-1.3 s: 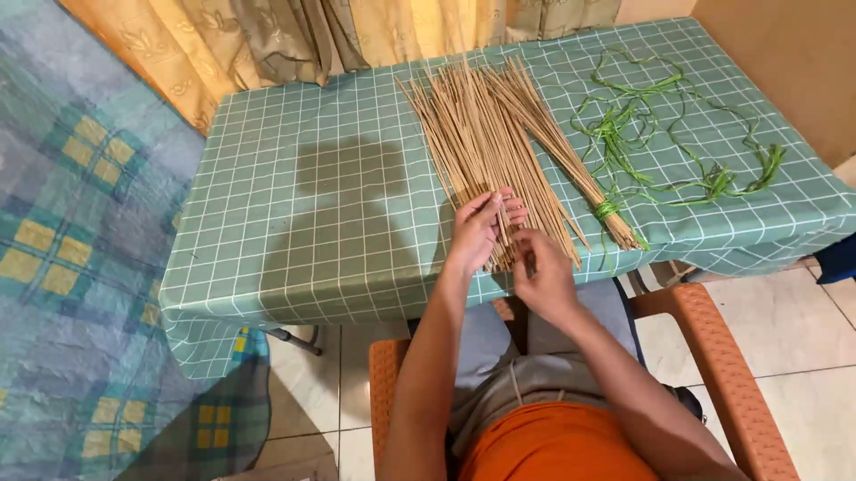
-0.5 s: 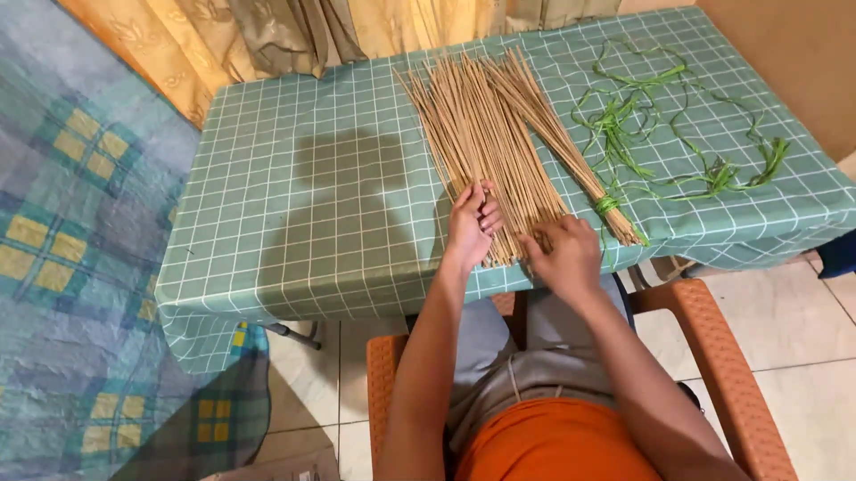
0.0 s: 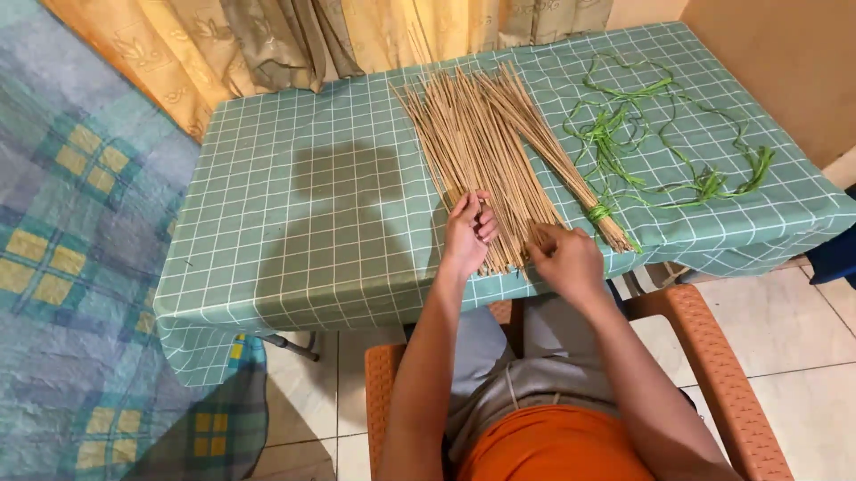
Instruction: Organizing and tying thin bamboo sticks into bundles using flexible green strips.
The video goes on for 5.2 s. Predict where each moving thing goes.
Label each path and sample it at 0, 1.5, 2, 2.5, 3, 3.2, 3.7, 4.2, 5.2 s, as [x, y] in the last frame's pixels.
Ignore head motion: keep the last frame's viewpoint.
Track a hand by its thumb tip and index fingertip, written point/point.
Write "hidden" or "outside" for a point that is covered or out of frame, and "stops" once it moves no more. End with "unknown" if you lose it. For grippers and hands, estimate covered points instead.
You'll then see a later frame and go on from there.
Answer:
left hand: [474, 194]/[484, 194] [483, 196]/[490, 198] [493, 199]/[503, 201] [470, 188]/[486, 195] [476, 191]/[490, 196] [475, 193]/[490, 197] [489, 200]/[504, 201] [482, 198]/[490, 199] [477, 191]/[478, 214]
right hand: [529, 248]/[536, 230] [499, 261]/[509, 254] [503, 261]/[522, 232] [539, 238]/[555, 224] [544, 233]/[548, 233] [572, 220]/[571, 225] [514, 246]/[517, 250] [491, 267]/[497, 261] [534, 244]/[541, 242]

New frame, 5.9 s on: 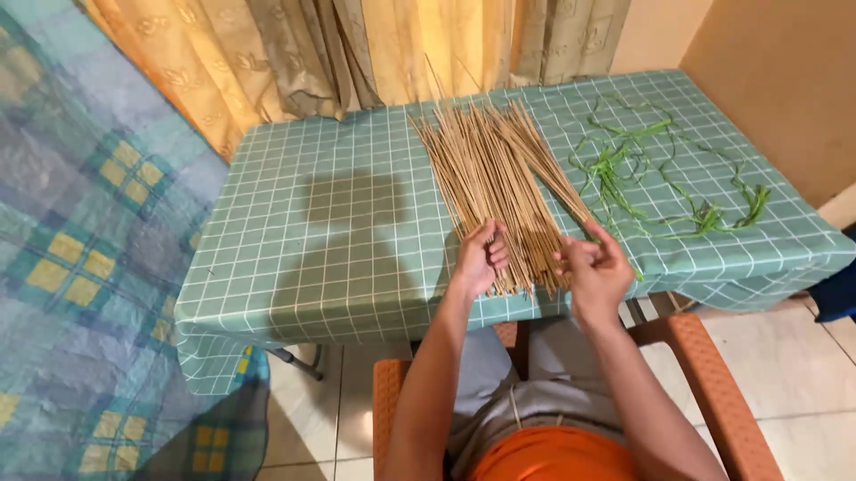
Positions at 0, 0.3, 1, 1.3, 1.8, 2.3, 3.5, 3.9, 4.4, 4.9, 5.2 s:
right hand: [568, 244]/[586, 225] [523, 262]/[544, 238] [520, 261]/[528, 250] [535, 274]/[542, 270] [536, 271]/[543, 249] [569, 256]/[569, 226] [504, 277]/[498, 268] [507, 278]/[513, 246] [562, 261]/[581, 259] [569, 261]/[569, 243] [569, 262]/[574, 231]

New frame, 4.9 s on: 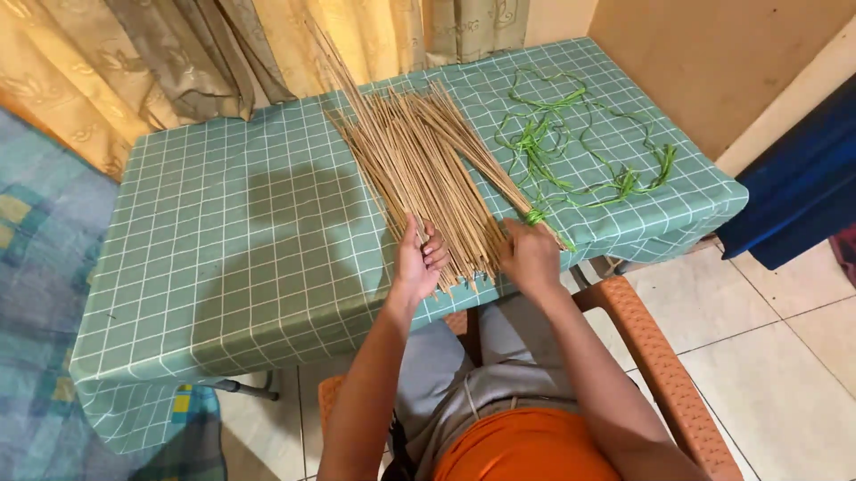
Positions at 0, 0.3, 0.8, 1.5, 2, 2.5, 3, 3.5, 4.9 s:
left hand: [406, 213]/[431, 233] [406, 214]/[431, 233] [407, 215]/[434, 231] [418, 215]/[433, 226] [414, 216]/[438, 224] [416, 209]/[445, 218] [426, 211]/[436, 234] [389, 216]/[427, 245] [421, 207]/[440, 231]
right hand: [506, 242]/[504, 224] [505, 245]/[506, 213] [469, 256]/[471, 254] [441, 271]/[442, 270] [478, 248]/[482, 249] [459, 259]/[460, 259] [445, 273]/[449, 274] [447, 306]/[448, 296] [441, 273]/[445, 273]

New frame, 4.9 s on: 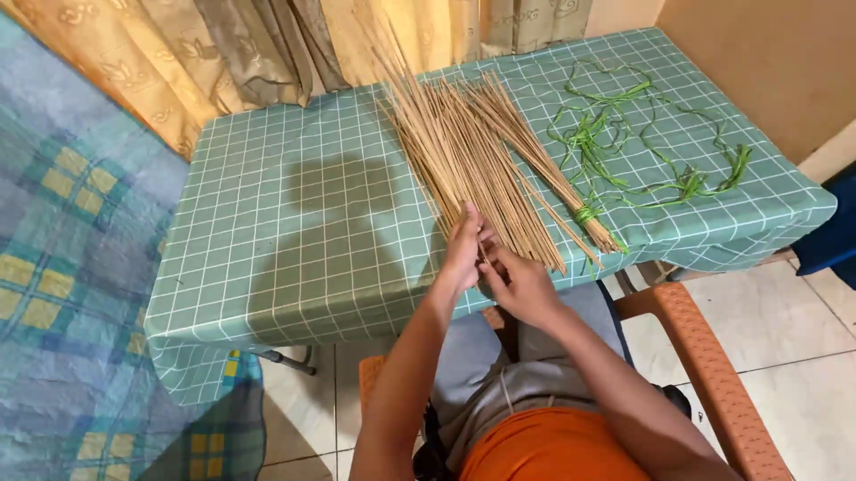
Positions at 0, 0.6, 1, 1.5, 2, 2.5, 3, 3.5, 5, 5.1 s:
bunch of thin bamboo sticks: [439, 160] [444, 159] [445, 162] [443, 162] [443, 158] [446, 157] [445, 159] [438, 155] [487, 131] [487, 130]
left hand: [468, 198]/[486, 223] [438, 203]/[477, 229] [447, 201]/[478, 227] [452, 202]/[478, 225] [452, 204]/[476, 228] [451, 202]/[473, 228] [449, 202]/[475, 227] [448, 201]/[495, 215] [495, 207]/[519, 241] [491, 211]/[515, 245]
right hand: [484, 266]/[488, 265] [479, 284]/[495, 279] [481, 276]/[500, 271] [486, 265]/[511, 268] [502, 250]/[524, 247] [566, 245]/[571, 242] [559, 227]/[569, 195] [485, 253]/[488, 226] [501, 235]/[515, 215] [497, 230]/[514, 201]

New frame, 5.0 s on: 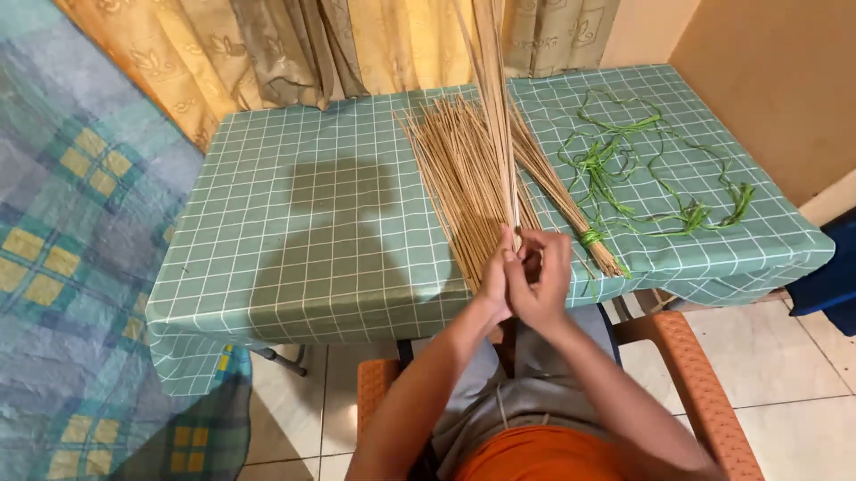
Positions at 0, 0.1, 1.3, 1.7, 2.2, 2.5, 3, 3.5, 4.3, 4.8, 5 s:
bunch of thin bamboo sticks: [502, 147] [502, 147] [476, 149] [488, 150] [482, 162] [463, 166] [461, 165] [456, 161] [441, 169] [430, 179] [429, 177]
left hand: [503, 221]/[524, 256] [499, 225]/[520, 260] [481, 233]/[490, 264] [488, 236]/[496, 266] [475, 222]/[483, 252] [463, 219]/[473, 247] [463, 219]/[476, 246] [461, 220]/[477, 247] [473, 220]/[481, 232] [439, 217]/[466, 246] [435, 219]/[464, 248]
right hand: [508, 249]/[523, 230] [504, 244]/[523, 217] [492, 134]/[479, 189] [507, 137]/[497, 194] [530, 245]/[528, 243] [524, 264]/[531, 244] [546, 240]/[555, 211] [551, 238]/[546, 232] [475, 288]/[476, 286] [485, 286]/[488, 268] [493, 282]/[494, 265]

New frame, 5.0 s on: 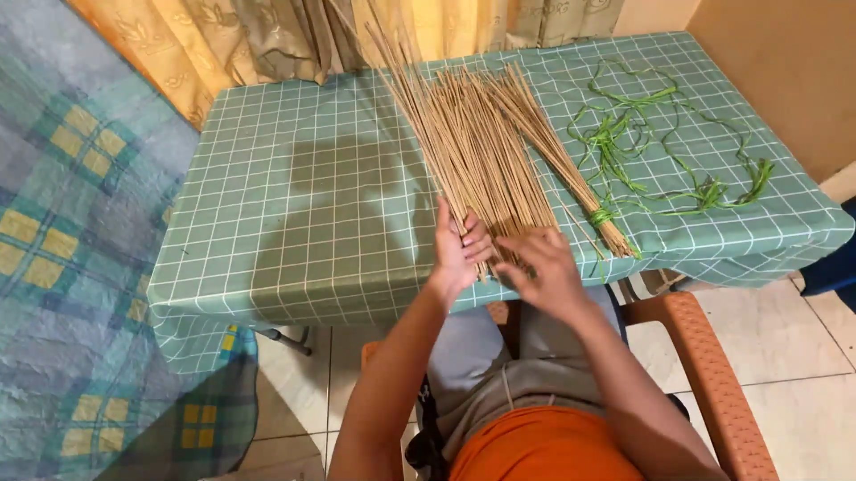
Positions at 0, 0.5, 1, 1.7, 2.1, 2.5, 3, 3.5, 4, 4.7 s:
right hand: [497, 263]/[498, 246] [536, 245]/[545, 243] [543, 213]/[545, 226] [467, 289]/[473, 280] [470, 284]/[470, 274] [479, 209]/[496, 234] [516, 229]/[520, 233] [565, 200]/[559, 199] [477, 262]/[471, 260] [476, 293]/[463, 260]

